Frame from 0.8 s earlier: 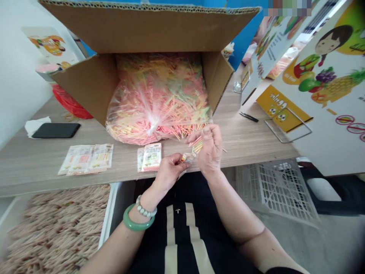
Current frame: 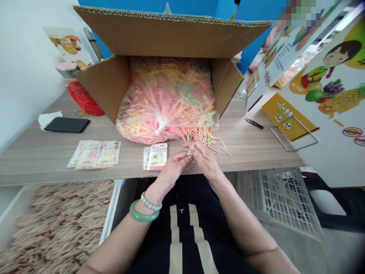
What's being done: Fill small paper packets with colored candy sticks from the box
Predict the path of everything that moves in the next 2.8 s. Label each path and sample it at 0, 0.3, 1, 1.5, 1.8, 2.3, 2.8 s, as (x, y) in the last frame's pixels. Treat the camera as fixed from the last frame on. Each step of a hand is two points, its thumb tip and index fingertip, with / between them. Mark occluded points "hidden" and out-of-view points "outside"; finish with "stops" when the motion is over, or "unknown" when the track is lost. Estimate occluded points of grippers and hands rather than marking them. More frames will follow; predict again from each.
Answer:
small printed candy packet: (189, 154) (184, 157) (109, 157) (99, 160) stops
small printed empty packet: hidden hidden hidden hidden (145, 159) (148, 148) (142, 148)
left hand: (196, 156)/(194, 162) (184, 151)/(184, 155) (103, 148)/(102, 147) (113, 167)/(118, 161) (135, 158)/(137, 159) (149, 150)/(146, 152) (140, 149)/(138, 145)
right hand: (191, 147)/(185, 150) (188, 155)/(185, 149) (177, 190)/(174, 195) (178, 197)/(178, 199) (179, 197)/(179, 201) (219, 158)/(214, 159) (224, 140)/(224, 134)

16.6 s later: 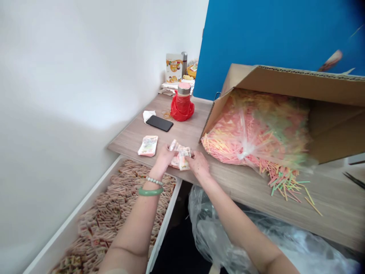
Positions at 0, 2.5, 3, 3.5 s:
right hand: (186, 157)/(189, 157) (183, 169)/(183, 166) (183, 170)/(183, 168) (213, 184)/(209, 186)

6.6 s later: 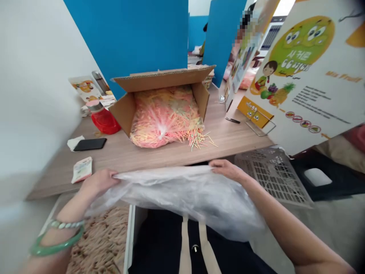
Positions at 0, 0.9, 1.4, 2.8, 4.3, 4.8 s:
large empty clear plastic bag: (180, 196) (168, 177) (152, 167) (149, 167) (160, 165) (158, 163)
heap of loose colored candy sticks: (197, 139) (197, 139) (197, 139) (192, 138) (188, 135) (187, 135)
right hand: (214, 171)/(211, 170) (199, 160)/(190, 159) (200, 153)/(194, 151) (195, 143)/(202, 135) (186, 143)/(185, 137) unknown

